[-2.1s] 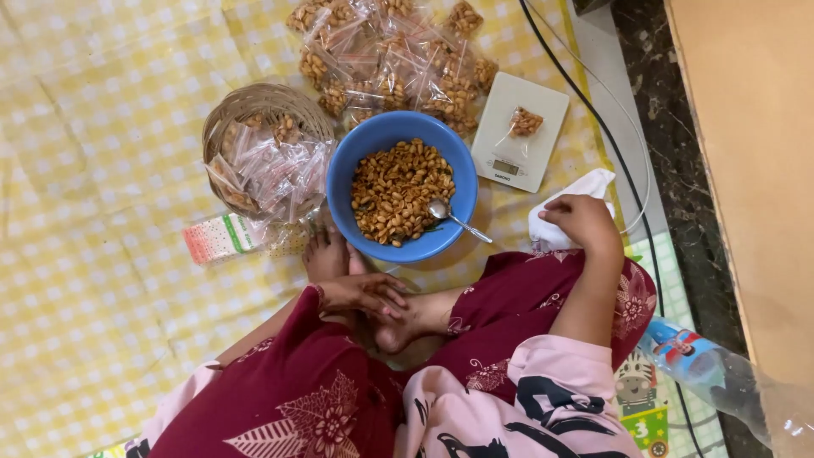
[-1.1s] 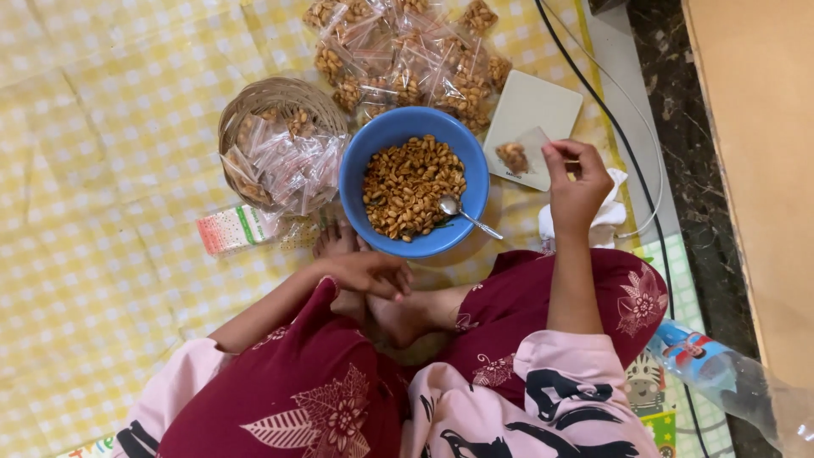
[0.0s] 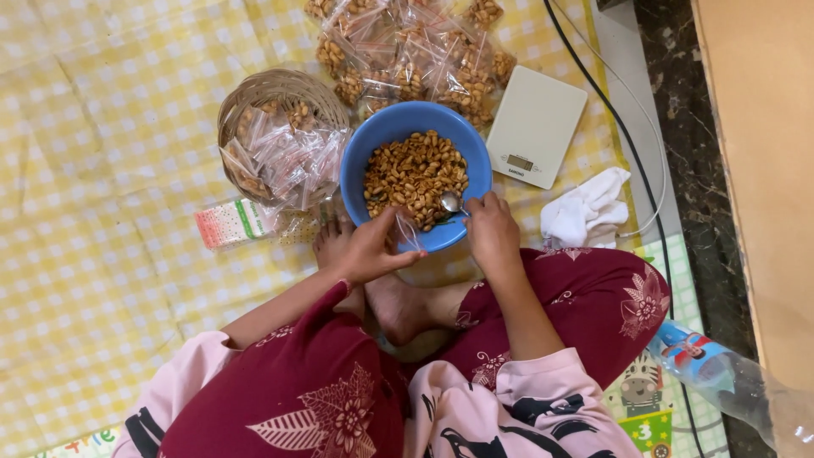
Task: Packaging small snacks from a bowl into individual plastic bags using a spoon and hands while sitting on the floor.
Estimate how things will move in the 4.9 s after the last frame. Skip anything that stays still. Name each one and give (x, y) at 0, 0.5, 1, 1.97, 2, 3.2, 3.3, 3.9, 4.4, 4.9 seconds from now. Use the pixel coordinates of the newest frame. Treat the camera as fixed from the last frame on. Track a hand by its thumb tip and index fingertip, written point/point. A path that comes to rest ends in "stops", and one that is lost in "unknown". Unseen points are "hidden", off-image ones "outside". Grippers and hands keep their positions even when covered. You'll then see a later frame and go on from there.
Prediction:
small clear zip bag of peanuts: (406, 233) (403, 237) (403, 240) (385, 214) (385, 214) (409, 240) (407, 241) (559, 107) (550, 115) (549, 117)
metal spoon: (460, 209) (452, 155) (432, 154) (415, 205) (414, 206) (462, 193) stops
left hand: (422, 256)/(412, 214) (421, 260)/(406, 235) (420, 263)/(407, 239) (410, 229)/(388, 206) (410, 229)/(388, 205) (419, 258)/(410, 225) (421, 258)/(411, 224) (387, 256)/(390, 253) (383, 263)/(377, 258) (378, 262)/(375, 255)
right hand: (466, 222)/(472, 213) (461, 171)/(459, 159) (439, 167)/(434, 158) (438, 219)/(426, 209) (436, 221)/(424, 213) (417, 242)/(416, 232) (420, 239)/(416, 234) (570, 115)/(573, 117) (535, 141)/(541, 135) (538, 152)/(543, 158)

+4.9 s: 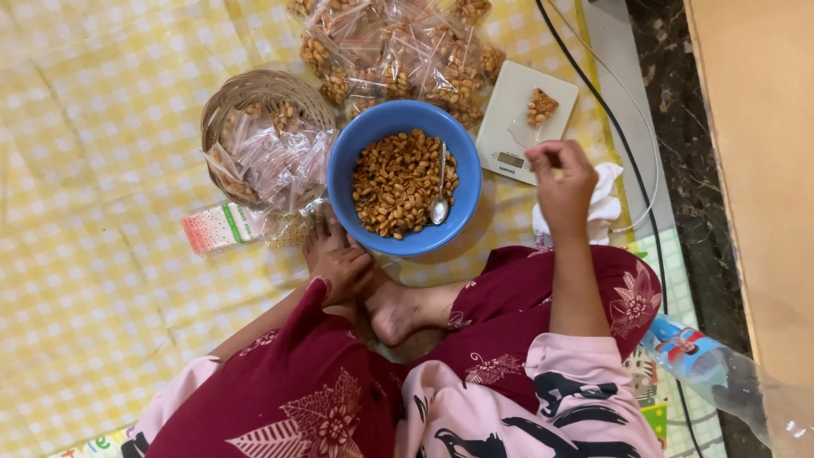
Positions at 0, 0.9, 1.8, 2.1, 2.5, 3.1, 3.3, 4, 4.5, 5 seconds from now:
metal spoon: (441, 192) (438, 197) (426, 187) (418, 185) (420, 189) (426, 185) (454, 184) (614, 163) (615, 156) (626, 139)
left hand: (371, 263)/(367, 255) (371, 261)/(366, 258) (371, 262)/(368, 258) (371, 262)/(369, 259) (373, 261)/(369, 260) (369, 266)/(368, 262) (371, 262)/(365, 262) (518, 140)/(526, 130) (516, 144)/(529, 134) (543, 131)/(546, 132)
right hand: (526, 148)/(532, 154) (443, 167)/(443, 170) (450, 176)/(447, 174) (440, 175)/(438, 173) (445, 173)/(440, 175) (455, 173)/(456, 169) (484, 172)/(488, 167) (618, 187)/(630, 183) (614, 185)/(624, 181) (625, 179)/(633, 175)

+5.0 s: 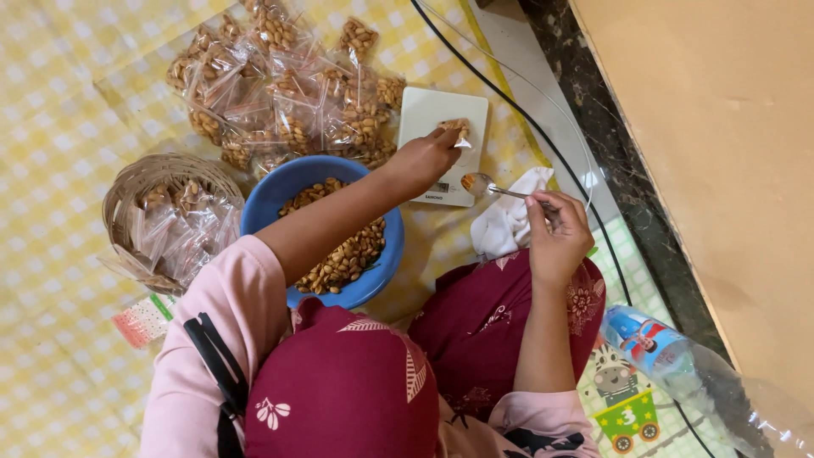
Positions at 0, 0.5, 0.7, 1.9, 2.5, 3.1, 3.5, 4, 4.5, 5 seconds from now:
small clear zip bag of peanuts: (454, 134) (456, 137) (456, 136) (448, 135) (448, 135) (449, 134) (366, 228) (362, 233) (366, 244) (366, 245)
metal spoon: (496, 190) (494, 185) (495, 188) (414, 239) (337, 323) stops
left hand: (447, 156)/(448, 157) (451, 162)/(458, 157) (453, 163)/(458, 157) (310, 200)/(330, 218) (225, 271)/(249, 280) (308, 290)/(306, 297) (364, 261)/(350, 191) (363, 239)/(367, 233) (362, 231)/(367, 222) (366, 241)/(365, 239)
right hand: (532, 197)/(538, 194) (521, 186)/(524, 183) (516, 189)/(523, 184) (447, 217)/(444, 209) (409, 242)/(403, 236) (446, 169)/(445, 154) (396, 206)/(403, 188) (375, 238)/(380, 209) (377, 232)/(376, 210) (385, 226)/(381, 218)

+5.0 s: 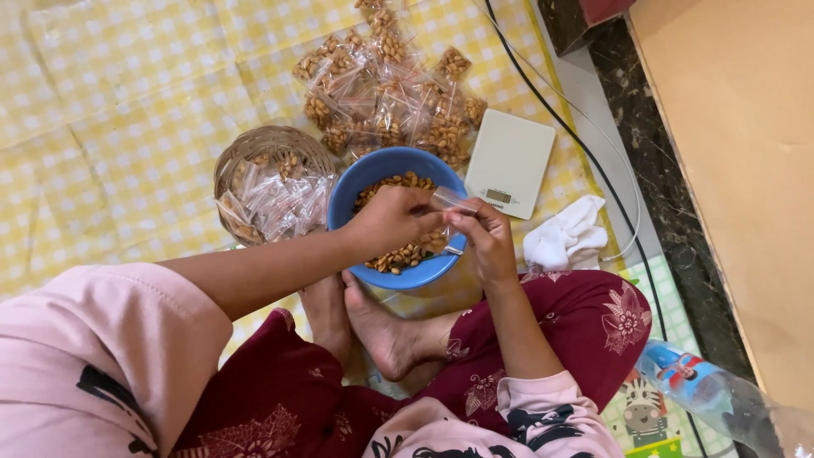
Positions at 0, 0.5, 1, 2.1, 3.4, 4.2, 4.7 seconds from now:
small clear zip bag of peanuts: (441, 220) (440, 227) (438, 229) (444, 222) (434, 219) (449, 123) (400, 100)
metal spoon: (450, 249) (450, 249) (450, 249) (450, 249) (450, 249) (450, 249) (370, 248)
left hand: (441, 218)/(437, 220) (433, 209)/(443, 209) (435, 214)/(445, 214) (436, 206)/(435, 215) (411, 213)/(416, 213) (289, 210)/(281, 216) (264, 211)/(268, 202)
right hand: (453, 215)/(450, 209) (449, 215)/(450, 210) (449, 218)/(451, 213) (467, 210)/(467, 207) (455, 218)/(458, 215) (453, 147)/(456, 139) (435, 249)/(436, 235)

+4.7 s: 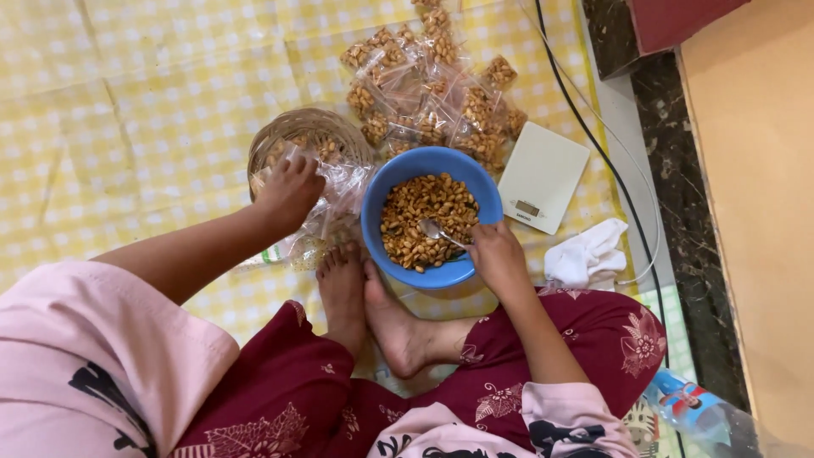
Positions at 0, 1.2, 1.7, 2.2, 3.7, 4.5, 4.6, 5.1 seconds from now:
metal spoon: (445, 237) (442, 226) (459, 210) (459, 190) (449, 218) (443, 193) stops
small empty clear zip bag: hidden (275, 137) (293, 124) (320, 139) (373, 259) (391, 272) stops
left hand: (304, 194)/(309, 186) (268, 150)/(269, 140) (292, 131)/(279, 130) (315, 150)/(312, 142) (371, 265)/(380, 240) (390, 271)/(393, 268) (388, 272)/(391, 271) (398, 282)/(385, 283)
right hand: (469, 249)/(471, 235) (453, 234)/(446, 227) (465, 227)/(457, 210) (471, 223)/(464, 202) (457, 252)/(464, 235) (385, 291)/(399, 247) (383, 293)/(398, 246) (378, 298)/(394, 250)

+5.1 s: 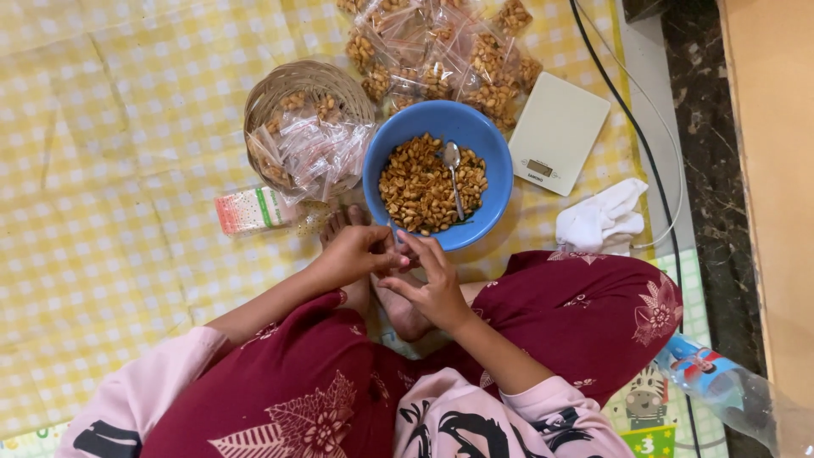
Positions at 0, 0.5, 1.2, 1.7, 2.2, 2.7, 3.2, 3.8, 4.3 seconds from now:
small empty clear zip bag: (396, 247) (402, 251) (402, 264) stops
left hand: (403, 264)/(390, 264) (397, 258)/(387, 262) (409, 283)/(410, 247) (409, 285)/(414, 248) (406, 288)/(415, 246) stops
right hand: (382, 280)/(400, 229) (407, 256)/(408, 241) (417, 261)/(414, 255) (436, 201)/(427, 195) (439, 213)/(440, 211) (431, 221)/(435, 212) (429, 205)/(430, 209) (484, 262)/(486, 259) (579, 454)/outside

